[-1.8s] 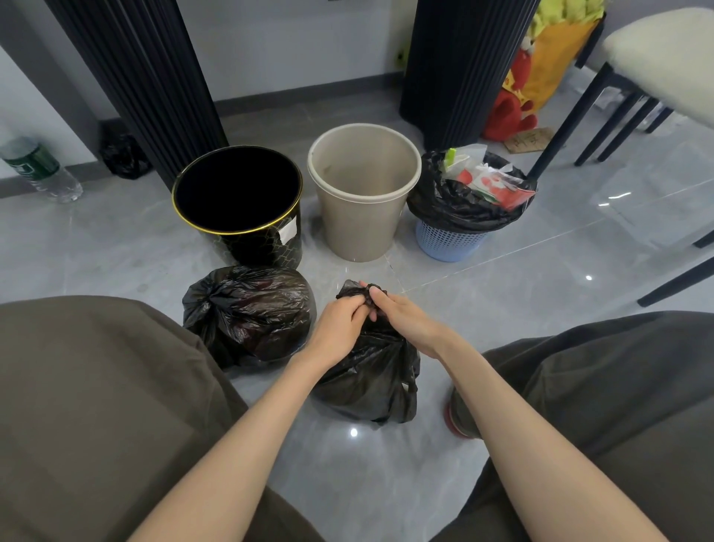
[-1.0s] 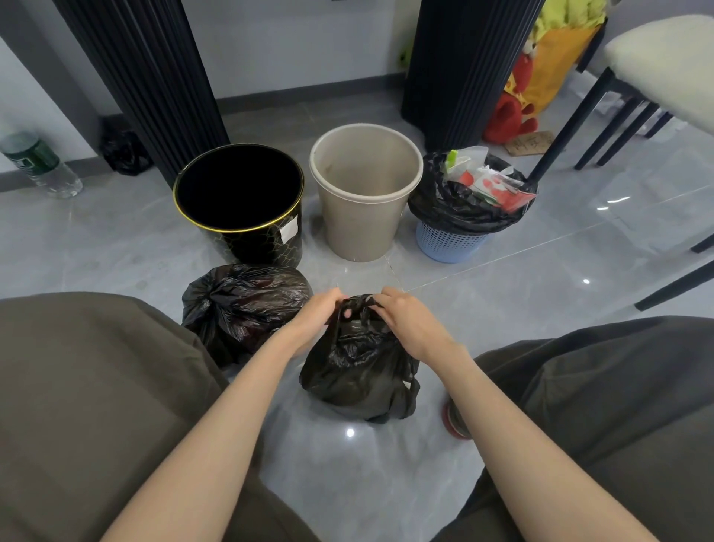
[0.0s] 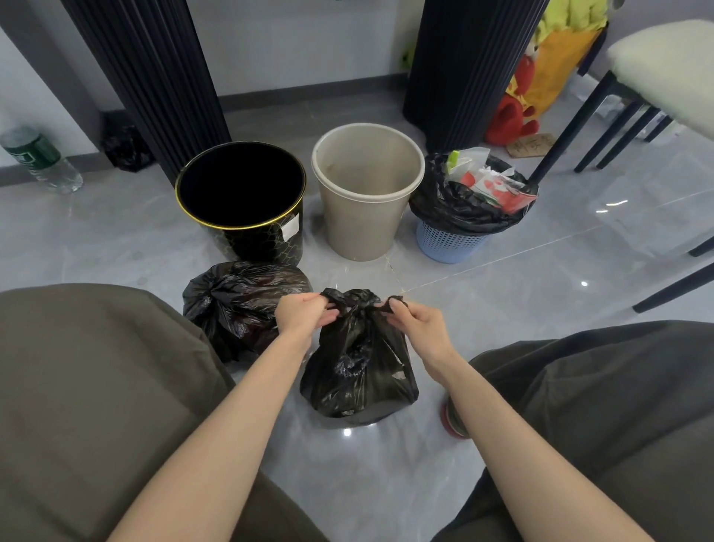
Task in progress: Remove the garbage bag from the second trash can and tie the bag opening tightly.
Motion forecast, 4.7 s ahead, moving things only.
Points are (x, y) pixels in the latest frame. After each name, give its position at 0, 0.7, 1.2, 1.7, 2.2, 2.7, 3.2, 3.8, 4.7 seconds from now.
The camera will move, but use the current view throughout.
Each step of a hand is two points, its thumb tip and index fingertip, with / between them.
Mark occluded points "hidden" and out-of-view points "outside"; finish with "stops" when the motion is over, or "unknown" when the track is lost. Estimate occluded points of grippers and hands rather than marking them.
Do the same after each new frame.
left hand: (322, 304)/(325, 297) (329, 289)/(334, 288) (318, 289)/(324, 286) (316, 295)/(321, 292) (338, 294)/(364, 302) (356, 305)/(363, 296) (327, 290)/(342, 302) (338, 284)/(352, 297) (363, 297)/(374, 306)
right hand: (390, 303)/(375, 307) (401, 311)/(396, 315) (399, 299)/(394, 305) (403, 313)/(399, 315) (404, 278)/(387, 285) (392, 309)/(380, 292) (386, 301)/(374, 322) (386, 295)/(374, 309) (381, 319)/(379, 297)

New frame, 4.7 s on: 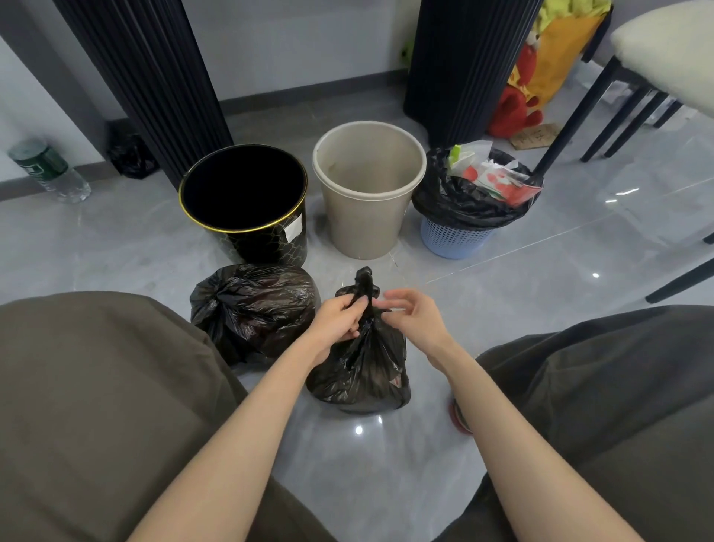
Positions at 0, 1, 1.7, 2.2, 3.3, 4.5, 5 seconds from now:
small black garbage bag: (363, 361) (355, 352) (357, 357) (359, 359) (357, 361) (382, 375) (382, 378)
left hand: (366, 296)/(378, 305) (360, 284)/(358, 292) (372, 296)/(372, 280) (363, 315)/(366, 304) (339, 306)/(377, 306) (376, 322)/(375, 319) (373, 326)/(373, 324)
right hand: (385, 317)/(383, 296) (373, 302)/(366, 311) (373, 300)/(367, 315) (382, 297)/(373, 301) (388, 327)/(384, 320) (382, 326)/(383, 316) (377, 330)/(379, 321)

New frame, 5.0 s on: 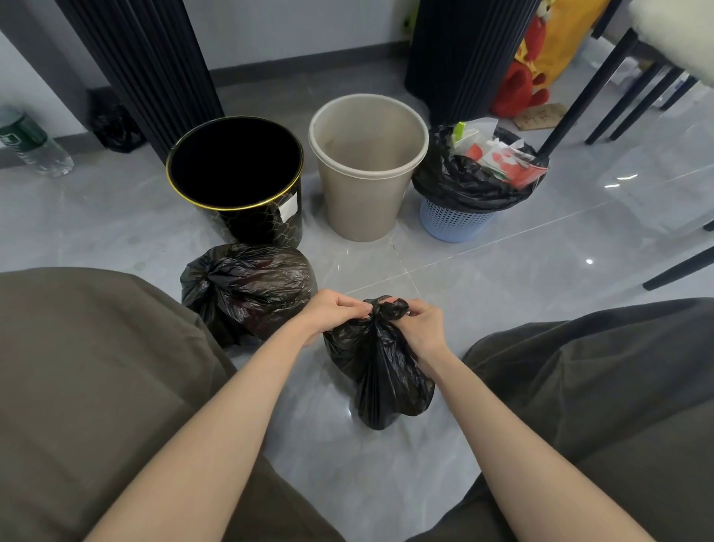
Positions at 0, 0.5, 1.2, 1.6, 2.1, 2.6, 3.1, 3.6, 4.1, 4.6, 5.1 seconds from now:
small black garbage bag: (379, 362) (382, 363) (383, 363) (384, 361) (385, 362) (385, 362) (384, 363) (385, 363) (381, 358) (378, 355) (373, 338)
left hand: (371, 309)/(371, 307) (372, 313)/(375, 310) (364, 301)/(368, 305) (375, 307)/(374, 309) (372, 308)/(370, 321) (363, 309)/(363, 317) (367, 304)/(366, 315) (374, 300)/(366, 316) (360, 295)/(353, 314) (346, 302)/(327, 301) (361, 301)/(337, 296)
right hand: (375, 313)/(377, 305) (375, 314)/(377, 305) (395, 307)/(392, 306) (393, 309)/(389, 307) (392, 308)/(387, 308) (393, 315)/(386, 310) (392, 314)/(389, 306) (392, 315)/(388, 308) (391, 318)/(382, 311) (372, 354)/(422, 307) (374, 356)/(392, 306)

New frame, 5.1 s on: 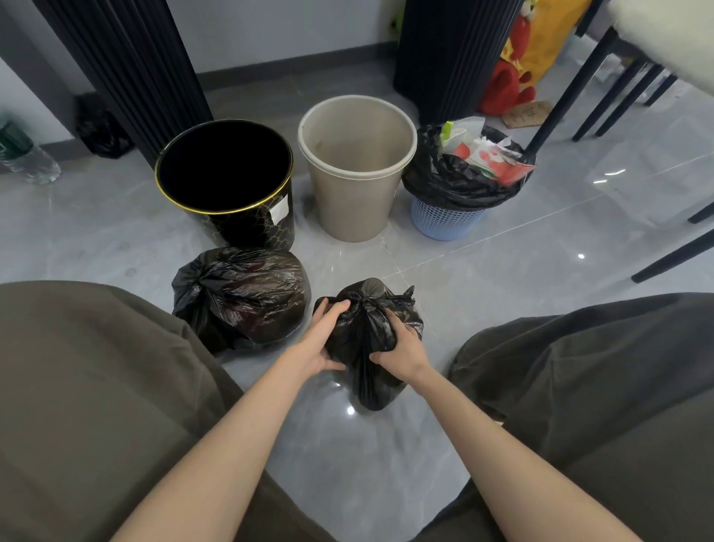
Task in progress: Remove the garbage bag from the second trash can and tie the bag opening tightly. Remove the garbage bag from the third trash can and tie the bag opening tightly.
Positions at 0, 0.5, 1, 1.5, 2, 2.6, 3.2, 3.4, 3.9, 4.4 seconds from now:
small black garbage bag: (366, 338) (347, 255) (334, 223) (351, 228) stops
black garbage bag with wrappers: (465, 170) (465, 170) (465, 170) (465, 170) (468, 162) (464, 187) (454, 258) (448, 267) (447, 265) (444, 271)
blue plastic mesh wastebasket: (448, 216) (448, 216) (448, 216) (448, 216) (433, 214) (433, 236) (431, 269) (430, 282) (428, 322) (428, 322)
left hand: (353, 302)/(329, 297) (322, 243)/(313, 249) (307, 218)/(291, 226) (316, 214)/(308, 198) (379, 166)/(386, 149) (401, 180)/(410, 168) (389, 289)/(391, 294) (388, 292)/(391, 301) (387, 271)/(384, 266) (384, 264)/(383, 260)
right hand: (368, 355)/(385, 306) (358, 283)/(365, 253) (330, 261)/(345, 229) (393, 232)/(393, 218) (449, 193)/(461, 164) (460, 223)/(450, 212) (458, 313)/(445, 292) (465, 331)/(445, 305) (465, 340)/(466, 334) (475, 325)/(467, 326)

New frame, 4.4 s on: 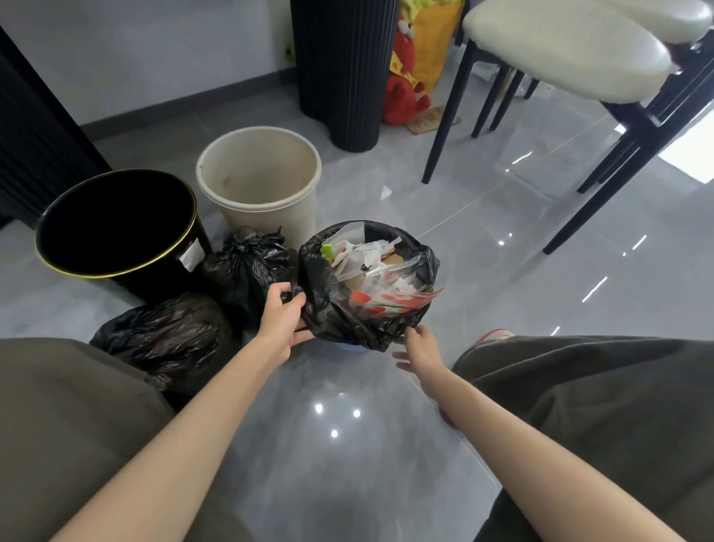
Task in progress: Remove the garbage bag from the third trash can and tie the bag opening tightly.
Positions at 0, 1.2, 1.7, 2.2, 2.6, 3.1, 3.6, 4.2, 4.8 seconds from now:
black garbage bag with wrappers: (368, 285) (372, 280) (362, 277) (365, 276) (370, 262) (367, 270) (374, 278) stops
left hand: (303, 292)/(301, 289) (310, 269)/(316, 281) (289, 245)/(288, 228) (304, 229)/(306, 248) (288, 199)/(289, 194) (317, 239)/(327, 243) (365, 248)/(375, 252) (371, 245)/(380, 249) (366, 250)/(377, 257)
right hand: (406, 331)/(400, 333) (443, 281)/(452, 284) (447, 256)/(442, 238) (433, 256)/(448, 246) (467, 212)/(454, 216) (406, 247)/(391, 248) (371, 299)/(378, 279) (380, 280)/(377, 282) (360, 280)/(367, 284)

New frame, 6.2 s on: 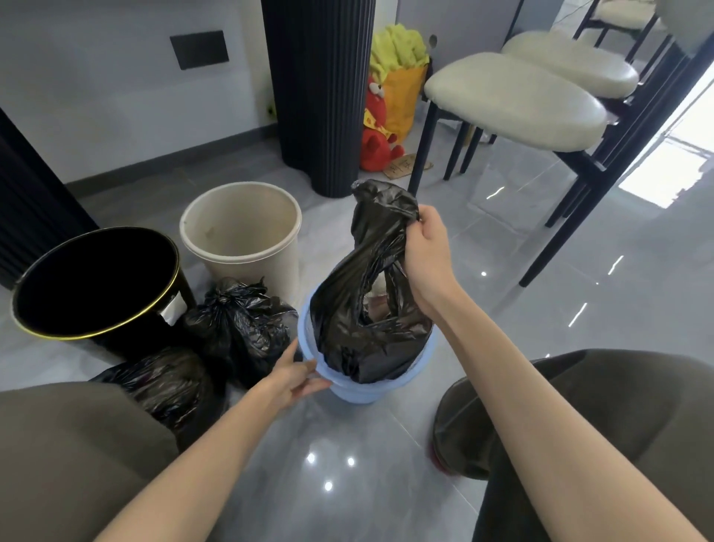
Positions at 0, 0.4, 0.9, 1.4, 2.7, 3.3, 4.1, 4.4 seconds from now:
black garbage bag with wrappers: (368, 304) (390, 249) (409, 273) (399, 343) (296, 435) (298, 414) (324, 363) (326, 359)
blue plastic mesh wastebasket: (363, 382) (310, 297) (328, 286) (310, 304) (310, 304) (332, 288) (350, 223) (352, 216)
left hand: (318, 366)/(312, 340) (316, 331)/(302, 307) (316, 311)/(306, 294) (312, 316)/(310, 298) (275, 387)/(281, 380) (270, 368)/(296, 367) (313, 302)/(313, 311) (311, 301)/(315, 312)
right hand: (412, 221)/(398, 218) (473, 165)/(458, 161) (483, 199)/(470, 186) (491, 204)/(474, 190) (296, 358)/(297, 354) (325, 342)/(327, 350) (340, 261)/(343, 253) (333, 254)/(333, 240)

